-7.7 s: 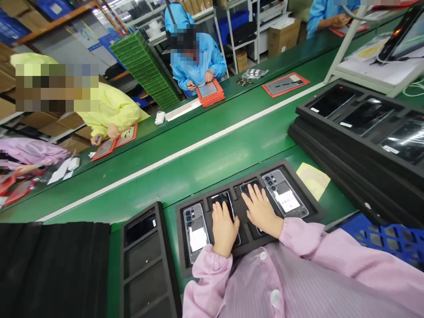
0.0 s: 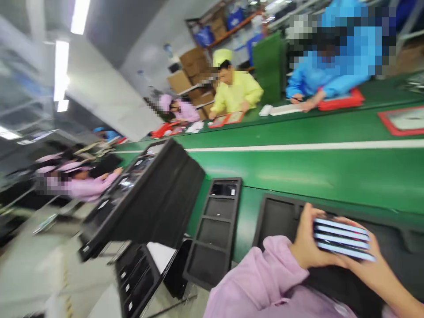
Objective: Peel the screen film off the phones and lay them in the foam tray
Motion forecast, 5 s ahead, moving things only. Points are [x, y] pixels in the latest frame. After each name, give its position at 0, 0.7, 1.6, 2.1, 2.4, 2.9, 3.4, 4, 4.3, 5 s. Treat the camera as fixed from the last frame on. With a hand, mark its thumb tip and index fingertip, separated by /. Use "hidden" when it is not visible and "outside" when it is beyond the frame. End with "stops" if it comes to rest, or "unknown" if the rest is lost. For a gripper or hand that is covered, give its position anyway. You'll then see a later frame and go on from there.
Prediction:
light blue smartphone: [341, 226] [339, 235] [344, 259] [338, 253] [333, 248] [327, 237] [318, 245] [332, 239] [345, 234] [334, 244]
light blue smartphone: [341, 235] [341, 245] [348, 276] [341, 263] [335, 259] [337, 238] [324, 247] [340, 242] [348, 243] [337, 256]
light blue smartphone: [343, 244] [344, 254] [351, 286] [343, 274] [337, 269] [343, 239] [329, 248] [348, 244] [352, 250] [339, 263]
light blue smartphone: [345, 254] [347, 262] [354, 297] [346, 284] [340, 280] [348, 240] [335, 250] [355, 247] [355, 257] [342, 269]
left hand: [359, 280]/[315, 204] [345, 282]/[321, 222] [350, 314]/[321, 240] [348, 300]/[323, 236] [343, 294]/[321, 232] [311, 214]/[320, 219] [324, 206]/[327, 208] [331, 211]/[331, 211] [324, 265]/[330, 228] [329, 256]/[323, 242]

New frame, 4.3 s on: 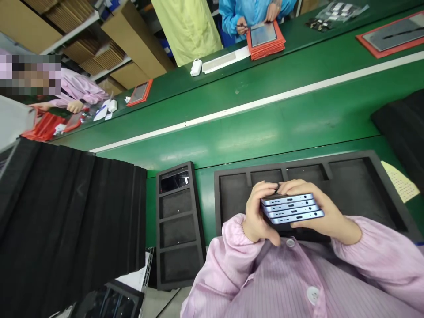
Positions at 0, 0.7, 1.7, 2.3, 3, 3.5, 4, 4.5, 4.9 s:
light blue smartphone: [287, 197] [279, 207] [280, 210] [280, 210] [286, 211] [271, 204] stops
light blue smartphone: [290, 206] [283, 219] [286, 227] [287, 228] [294, 227] [276, 204] stops
light blue smartphone: [293, 212] [285, 226] [288, 233] [289, 234] [297, 234] [281, 203] stops
light blue smartphone: [297, 218] [288, 231] [291, 239] [292, 240] [299, 242] [286, 203] stops
left hand: [273, 240]/[274, 194] [277, 218]/[271, 207] [277, 221]/[272, 210] [277, 221]/[272, 210] [274, 219]/[278, 208] [273, 198]/[274, 199] [265, 191]/[260, 202] [270, 192]/[259, 200] [273, 181]/[262, 195]
right hand: [291, 223]/[286, 198] [289, 236]/[287, 212] [291, 243]/[289, 219] [291, 244]/[289, 221] [294, 242]/[299, 221] [277, 213]/[287, 211] [274, 189]/[285, 198] [270, 189]/[286, 197] [275, 179]/[287, 193]

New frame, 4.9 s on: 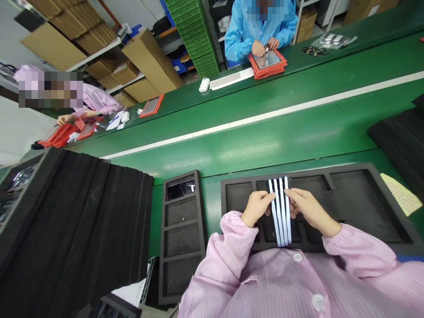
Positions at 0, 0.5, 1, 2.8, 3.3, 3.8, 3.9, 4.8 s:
light blue smartphone: [274, 213] [274, 211] [279, 212] [314, 274] [306, 254] [369, 211] [372, 217] [377, 233]
light blue smartphone: [279, 213] [279, 211] [285, 214] [261, 234] [271, 243] [317, 293] [325, 304] [320, 307]
light blue smartphone: [284, 212] [283, 210] [290, 212] [257, 221] [257, 220] [274, 226] [278, 227] [271, 232]
light blue smartphone: [288, 211] [288, 210] [295, 212] hidden [249, 213] [268, 210] [271, 216] [261, 224]
left hand: [278, 190]/[268, 203] [277, 189]/[267, 202] [288, 215]/[274, 219] [284, 257]/[290, 234] [277, 240]/[274, 220] [300, 273]/[296, 238] [304, 279]/[303, 247] [300, 281]/[292, 259]
right hand: [280, 187]/[292, 201] [272, 189]/[289, 202] [274, 196]/[286, 180] [322, 272]/[327, 261] [312, 243]/[311, 234] [379, 195]/[377, 197] [360, 198]/[360, 192] outside

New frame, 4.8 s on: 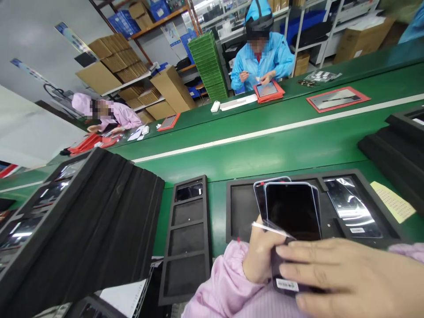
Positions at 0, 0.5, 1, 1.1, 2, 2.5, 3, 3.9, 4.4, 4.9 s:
light blue smartphone: [295, 231] [288, 224] [279, 210] [288, 209] [298, 213] [298, 213] [298, 213] [298, 213] [298, 213] hidden
light blue smartphone: [266, 201] [256, 194] [259, 213] [265, 216] [303, 244] [281, 233] [278, 229] [275, 228] [273, 227] [271, 220]
light blue smartphone: [259, 196] [251, 191] [244, 192] [246, 193] [279, 219] hidden hidden hidden hidden hidden
left hand: [286, 231]/[282, 221] [277, 211]/[276, 202] [261, 202]/[265, 196] [266, 207]/[264, 200] [295, 249]/[296, 231] [277, 220]/[281, 220] [260, 209]/[271, 207] [268, 225]/[265, 215] [279, 230]/[277, 220] [259, 205]/[267, 208]
right hand: [320, 294]/[303, 294] [286, 197]/[297, 204] [283, 202]/[287, 198] [294, 195]/[294, 191] [299, 187]/[293, 191] [316, 279]/[289, 274] [281, 194]/[287, 201] [279, 188]/[285, 191] [301, 229]/[294, 237] [278, 213]/[281, 213]

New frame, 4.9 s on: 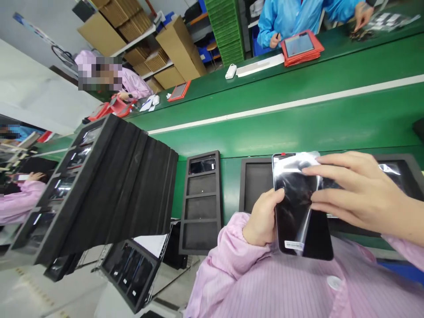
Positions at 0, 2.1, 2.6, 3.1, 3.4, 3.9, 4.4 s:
light blue smartphone: [302, 206] outside outside outside outside outside hidden
light blue smartphone: hidden [263, 192] [261, 188] [247, 188] [259, 188] stops
light blue smartphone: hidden [292, 193] [292, 193] [292, 193] [292, 193] [275, 188] [291, 191]
light blue smartphone: hidden [335, 196] [335, 196] [335, 196] [332, 194] [327, 196] [347, 196]
light blue smartphone: hidden [381, 198] [381, 198] [373, 194] [369, 192] stops
right hand: [311, 199]/[311, 199] outside unknown

